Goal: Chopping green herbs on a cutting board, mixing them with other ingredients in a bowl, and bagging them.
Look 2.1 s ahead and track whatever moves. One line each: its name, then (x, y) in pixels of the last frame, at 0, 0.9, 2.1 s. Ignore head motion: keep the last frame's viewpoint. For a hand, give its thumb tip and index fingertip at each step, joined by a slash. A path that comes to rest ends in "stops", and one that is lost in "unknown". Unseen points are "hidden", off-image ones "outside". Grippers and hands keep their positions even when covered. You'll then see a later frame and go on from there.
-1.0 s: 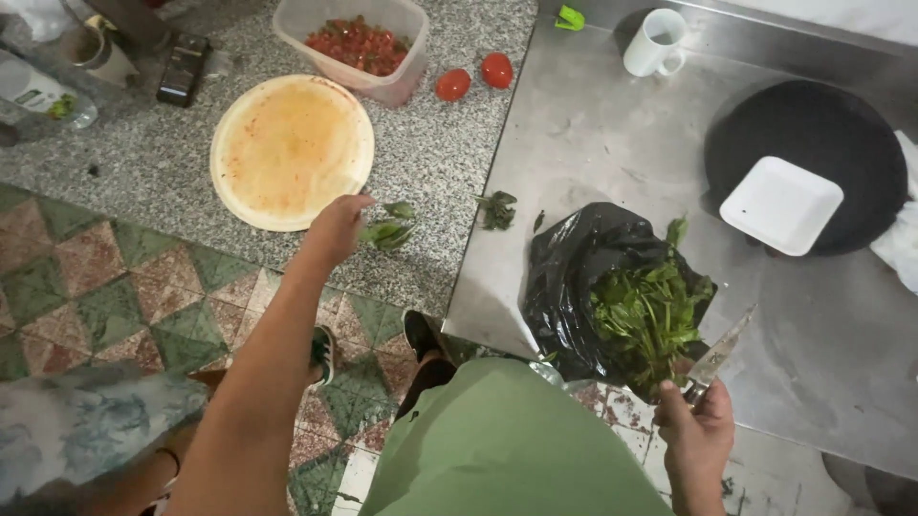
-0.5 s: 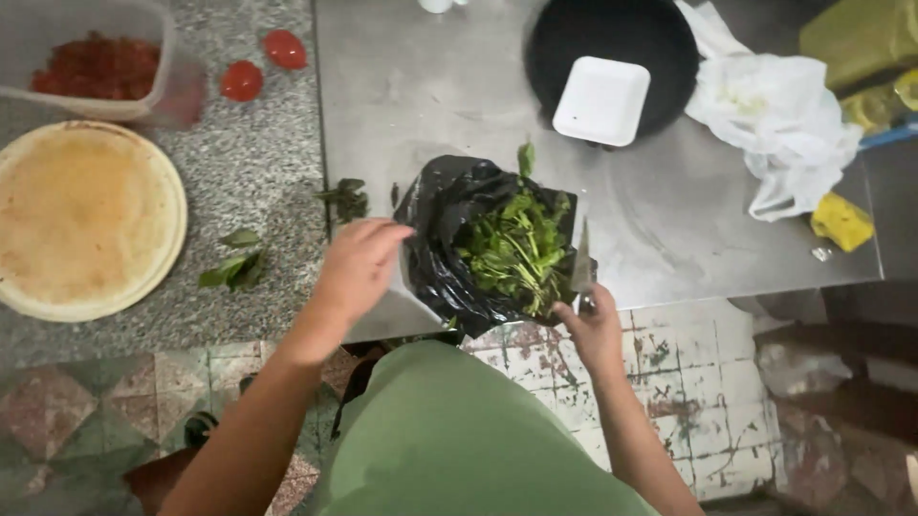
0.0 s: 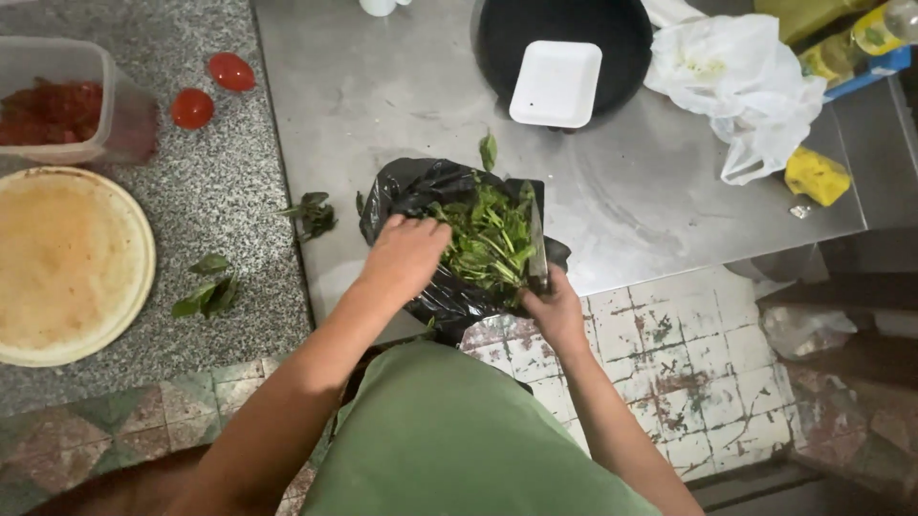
kitchen knife: (538, 247) (534, 238) (516, 237)
left hand: (440, 251)/(447, 244) (482, 253)/(477, 248) (470, 250)/(471, 257)
right hand: (510, 297)/(530, 269) (517, 285)/(526, 269) (502, 278)/(510, 270)

